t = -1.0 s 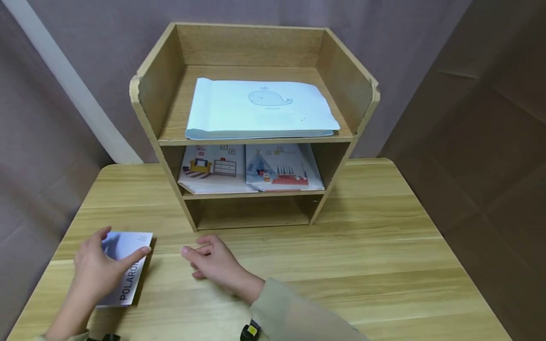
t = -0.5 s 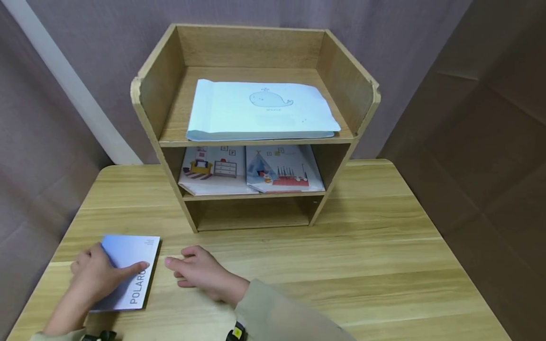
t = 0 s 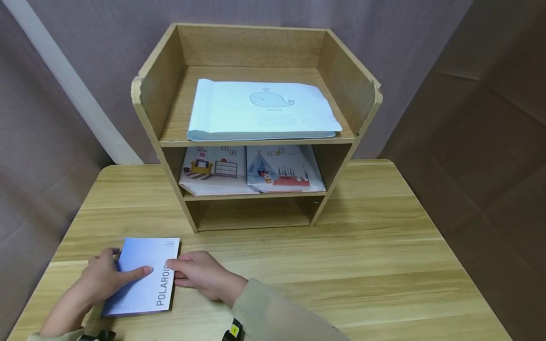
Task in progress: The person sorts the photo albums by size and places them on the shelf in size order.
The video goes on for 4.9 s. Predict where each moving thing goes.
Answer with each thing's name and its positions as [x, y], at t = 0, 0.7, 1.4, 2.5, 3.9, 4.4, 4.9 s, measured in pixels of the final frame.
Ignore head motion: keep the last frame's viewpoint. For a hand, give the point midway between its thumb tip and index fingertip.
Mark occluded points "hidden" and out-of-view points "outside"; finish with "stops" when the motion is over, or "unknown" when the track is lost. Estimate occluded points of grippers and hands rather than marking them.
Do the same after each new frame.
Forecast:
blue and white Polaroid photo album: [142, 277] [157, 278] [179, 279] [228, 260] [248, 239] [249, 236] [235, 228]
left hand: [142, 257] [150, 259] [173, 262] [221, 244] [240, 248] [240, 252] [228, 245]
right hand: [177, 262] [192, 263] [215, 262] [256, 248] [273, 237] [274, 234] [260, 252]

